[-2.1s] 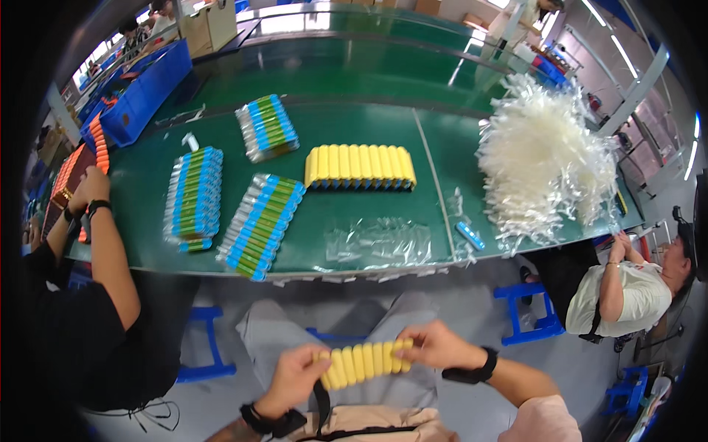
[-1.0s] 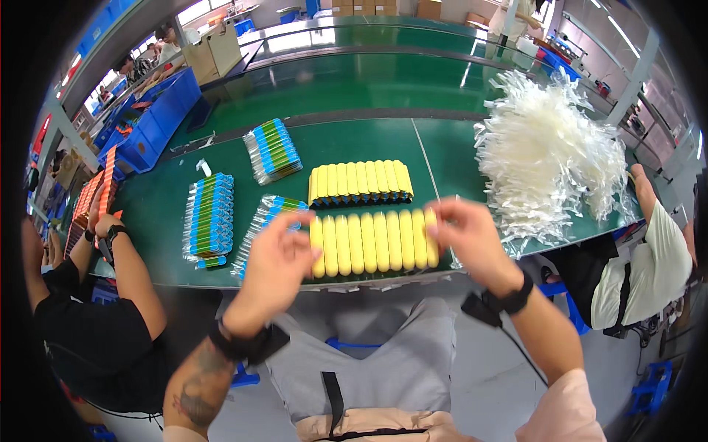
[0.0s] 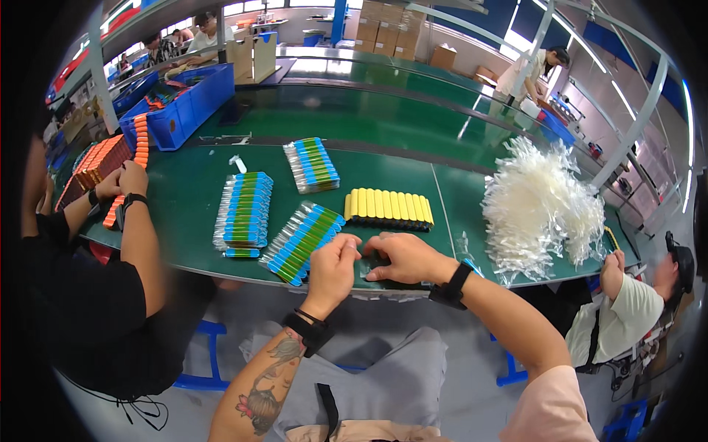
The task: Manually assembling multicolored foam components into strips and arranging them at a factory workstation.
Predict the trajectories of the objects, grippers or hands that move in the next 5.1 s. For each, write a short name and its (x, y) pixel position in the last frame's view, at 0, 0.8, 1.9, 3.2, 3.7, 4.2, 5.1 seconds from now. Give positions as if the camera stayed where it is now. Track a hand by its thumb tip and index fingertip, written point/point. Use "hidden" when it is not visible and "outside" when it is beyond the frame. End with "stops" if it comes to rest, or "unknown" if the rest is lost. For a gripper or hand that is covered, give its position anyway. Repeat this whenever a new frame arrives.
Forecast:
clear plastic backing film: (374, 269) (372, 270) (371, 269) (410, 253) (632, 101) hidden hidden
left hand: (349, 238)/(354, 241) (352, 242)/(356, 246) (347, 239)/(353, 243) (351, 242)/(356, 244) (362, 250)/(362, 250) (370, 250)/(369, 248) (334, 341)/(332, 330)
right hand: (370, 281)/(370, 254) (368, 258)/(374, 251) (365, 253)/(373, 251) (416, 218)/(415, 230) (652, 75)/(650, 91) (562, 162)/(558, 167) (330, 278)/(331, 237)

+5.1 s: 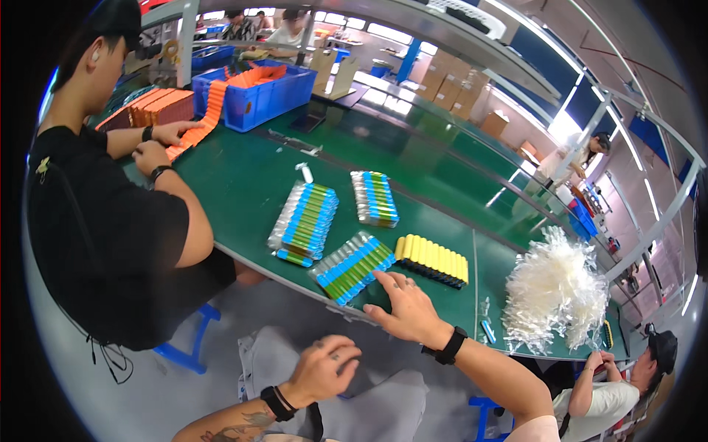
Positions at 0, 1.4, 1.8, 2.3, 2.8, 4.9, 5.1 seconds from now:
yellow foam strip with blue-green back: (354, 267) (355, 272) (376, 250) (426, 231) (412, 353) (437, 333) (438, 328)
clear plastic backing film: hidden hidden hidden hidden (418, 330) hidden (435, 305)
left hand: (355, 364)/(358, 354) (355, 329)/(358, 302) (353, 334)/(353, 301) (377, 330)/(357, 282) (381, 350)/(383, 347) (411, 291)/(413, 277) (415, 295)/(413, 280)
right hand: (371, 309)/(381, 273) (361, 293)/(364, 290) (396, 251)/(387, 255) (463, 238)/(449, 242) (447, 363)/(450, 351) (416, 314)/(419, 309) (454, 327)/(457, 323)

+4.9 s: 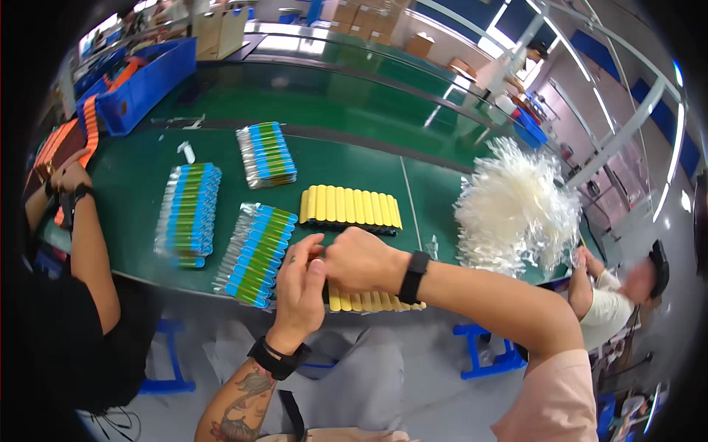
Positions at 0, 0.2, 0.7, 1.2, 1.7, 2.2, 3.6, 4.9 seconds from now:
yellow foam strip with blue-green back: (374, 299) (376, 292) (380, 287) (356, 268) (358, 265) (348, 260) (354, 261) (362, 263)
clear plastic backing film: hidden (362, 268) (384, 274) hidden hidden hidden hidden hidden
left hand: (320, 262)/(322, 240) (327, 265)/(324, 243) (348, 291)/(349, 270) (338, 258)/(336, 254) stops
right hand: (346, 278)/(348, 270) (398, 280)/(401, 274) (441, 278)/(442, 263) (348, 275)/(349, 254) (348, 273)/(353, 261) (352, 270)/(347, 259) (359, 276)/(362, 262) (371, 276)/(383, 262)

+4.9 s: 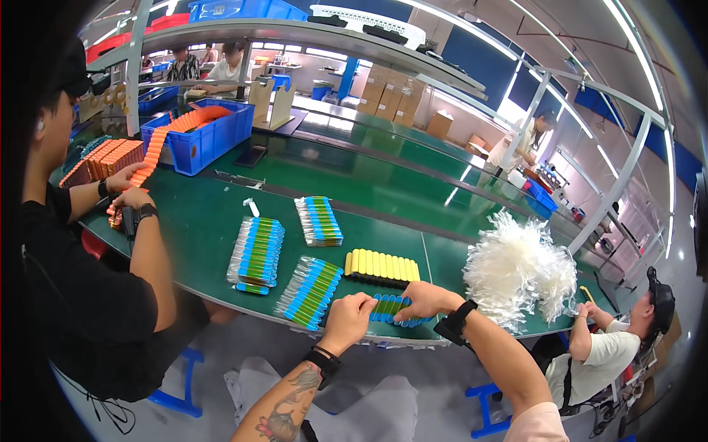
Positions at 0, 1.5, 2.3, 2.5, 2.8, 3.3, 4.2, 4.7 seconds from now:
yellow foam strip with blue-green back: (392, 309) (400, 320) (395, 340) (402, 379) (395, 316) (380, 262) (384, 265) (387, 264)
left hand: (375, 300)/(371, 303) (374, 321)/(386, 300) (361, 348)/(370, 343) (363, 380)/(379, 377) (366, 305)/(366, 293) (359, 261)/(352, 235) (352, 281)/(360, 244) (377, 264)/(374, 254)
right hand: (398, 320)/(407, 312) (405, 316)/(418, 315) (429, 349)/(430, 345) (441, 380)/(444, 375) (435, 321)/(432, 311) (411, 268)/(418, 253) (404, 289)/(407, 255) (386, 319)/(386, 290)

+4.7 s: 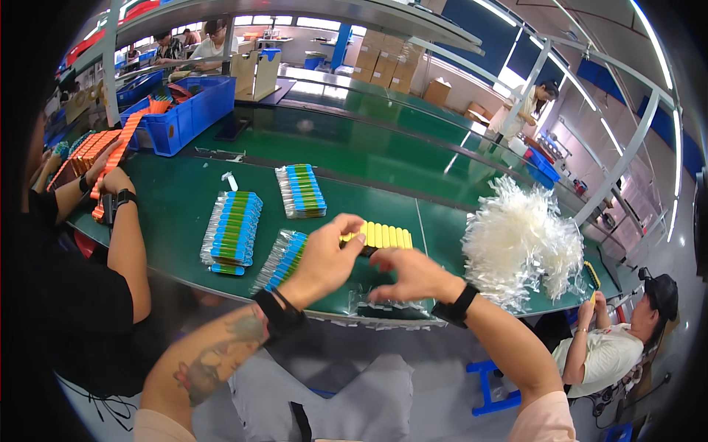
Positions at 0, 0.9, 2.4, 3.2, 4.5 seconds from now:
clear plastic backing film: (387, 304) (425, 299) hidden hidden hidden
yellow foam strip with blue-green back: (282, 261) (282, 261) (282, 261) (285, 269) (345, 311)
left hand: (362, 235)/(360, 223) (369, 270)/(366, 266) (318, 382)/(316, 371) (296, 336)/(286, 310) (327, 339)/(313, 317)
right hand: (376, 296)/(375, 264) (417, 246)/(419, 257) (305, 314)/(286, 278) (309, 313)/(285, 282) (401, 273)/(359, 274)

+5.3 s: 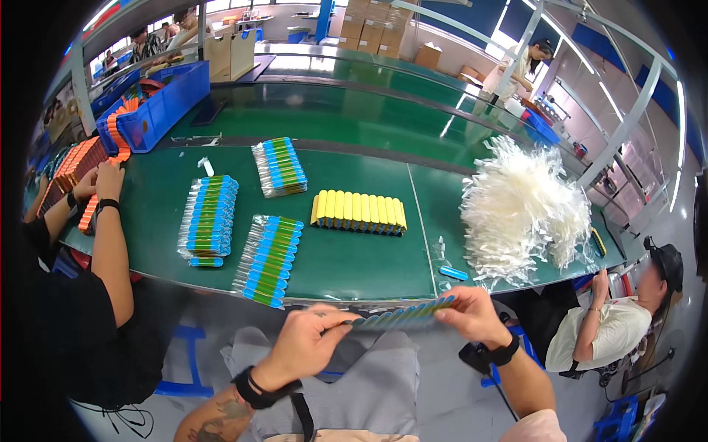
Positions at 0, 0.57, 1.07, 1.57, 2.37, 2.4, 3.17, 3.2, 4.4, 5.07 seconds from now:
yellow foam strip with blue-green back: (400, 315) (381, 302) (378, 303) (378, 303) (384, 300) (384, 300) (364, 268) (361, 270) (381, 274) (383, 273)
small blue stick tool: (454, 273) (454, 273) (424, 272) (348, 273) (417, 275) (420, 275) hidden hidden hidden hidden
left hand: (346, 328)/(356, 318) (328, 313)/(347, 293) (336, 264)/(351, 255) (325, 252)/(342, 245) (335, 250)/(344, 246) (336, 251)/(344, 247) (347, 261)/(344, 263) (348, 261)/(345, 264) stops
right hand: (436, 315)/(431, 307) (441, 302)/(432, 291) (424, 274)/(427, 268) (369, 290)/(373, 284) (416, 288)/(420, 284) (431, 288)/(435, 284) (363, 274)/(369, 258) (357, 282)/(362, 263) (375, 282)/(395, 276) (384, 270)/(411, 271)

